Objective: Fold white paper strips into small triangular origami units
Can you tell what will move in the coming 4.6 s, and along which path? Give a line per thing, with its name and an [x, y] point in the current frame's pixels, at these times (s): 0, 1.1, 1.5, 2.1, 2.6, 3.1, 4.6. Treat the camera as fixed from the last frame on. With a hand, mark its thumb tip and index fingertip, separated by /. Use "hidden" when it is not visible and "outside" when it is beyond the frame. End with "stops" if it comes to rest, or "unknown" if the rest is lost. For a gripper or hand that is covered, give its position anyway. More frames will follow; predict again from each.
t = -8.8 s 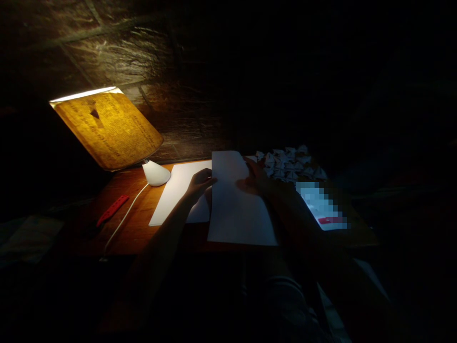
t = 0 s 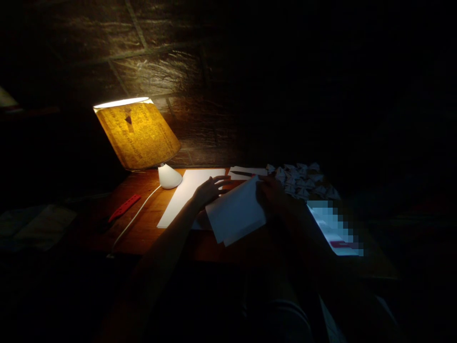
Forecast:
white paper sheet: [237, 211] [238, 192] [238, 188] [237, 177] stops
left hand: [214, 178]/[228, 179] [229, 196]/[229, 177] [230, 198]/[230, 186] [235, 194]/[230, 182] [238, 195]/[233, 186] [239, 195]/[233, 185] [236, 190]/[228, 181]

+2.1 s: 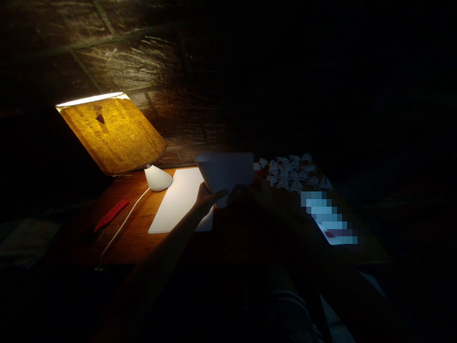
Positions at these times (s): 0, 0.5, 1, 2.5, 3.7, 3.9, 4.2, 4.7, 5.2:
right hand: [236, 183]/[236, 177] [233, 182]/[240, 184] [233, 185]/[239, 184] [237, 181]/[236, 179] [239, 184]/[241, 184] [263, 198]/[264, 197] [274, 207]/[275, 203] [250, 184]/[251, 175] [243, 179]/[242, 183]

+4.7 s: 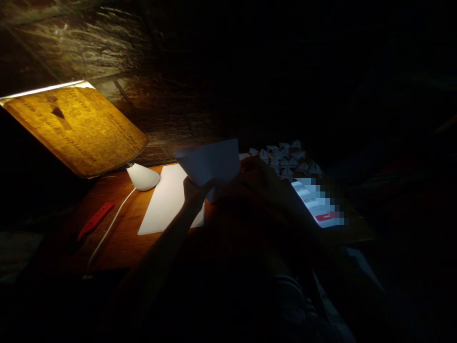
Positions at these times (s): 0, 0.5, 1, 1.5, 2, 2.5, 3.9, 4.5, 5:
white paper sheet: [214, 166] [216, 167] [215, 167] [215, 167] [225, 181] [223, 179] [218, 170] stops
right hand: [239, 175]/[240, 166] [231, 171]/[231, 175] [232, 172]/[231, 176] [232, 171]/[232, 177] [235, 168]/[239, 178] [233, 171]/[233, 179] [232, 171]/[234, 177] [237, 153]/[239, 163] [237, 153]/[239, 163]

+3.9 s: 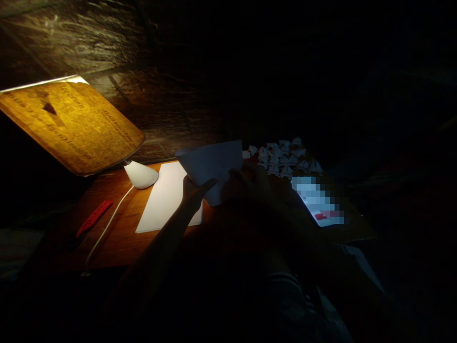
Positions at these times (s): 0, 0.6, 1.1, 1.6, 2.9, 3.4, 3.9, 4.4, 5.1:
white paper sheet: [215, 168] [215, 169] [215, 168] [215, 169] [227, 200] [226, 201] [227, 201] [232, 190] [222, 178]
left hand: [218, 180]/[209, 173] [220, 181]/[210, 175] [218, 181]/[209, 174] [219, 180]/[210, 174] [202, 166]/[202, 172] [196, 164]/[195, 176] [195, 165]/[192, 178] [220, 179]/[220, 178] [215, 178]/[210, 174]
right hand: [230, 169]/[232, 175] [234, 151]/[236, 161] [234, 151]/[236, 161] [235, 151]/[237, 163] [233, 164]/[245, 173] [233, 168]/[244, 175] [233, 167]/[246, 175] [242, 155]/[256, 167] [235, 157]/[239, 167]

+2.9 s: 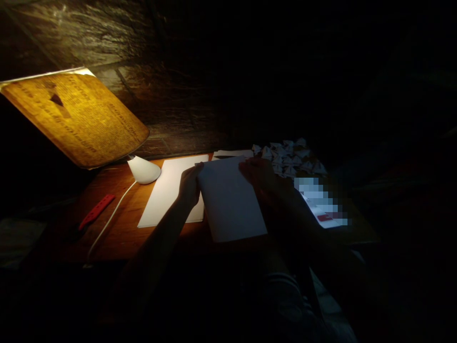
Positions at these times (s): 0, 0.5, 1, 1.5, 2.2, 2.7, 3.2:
white paper sheet: [230, 198] [229, 199] [230, 199] [235, 188] [226, 176] [219, 161] [220, 161]
left hand: [206, 163]/[205, 170] [200, 161]/[199, 173] [199, 162]/[195, 174] [224, 176]/[223, 176] [219, 176]/[213, 171] [215, 171]/[204, 175] [216, 172]/[206, 174]
right hand: [237, 162]/[249, 172] [237, 166]/[248, 174] [237, 165]/[250, 174] [247, 154]/[260, 166] [241, 155]/[244, 165] [232, 166]/[236, 169] [234, 166]/[236, 163]

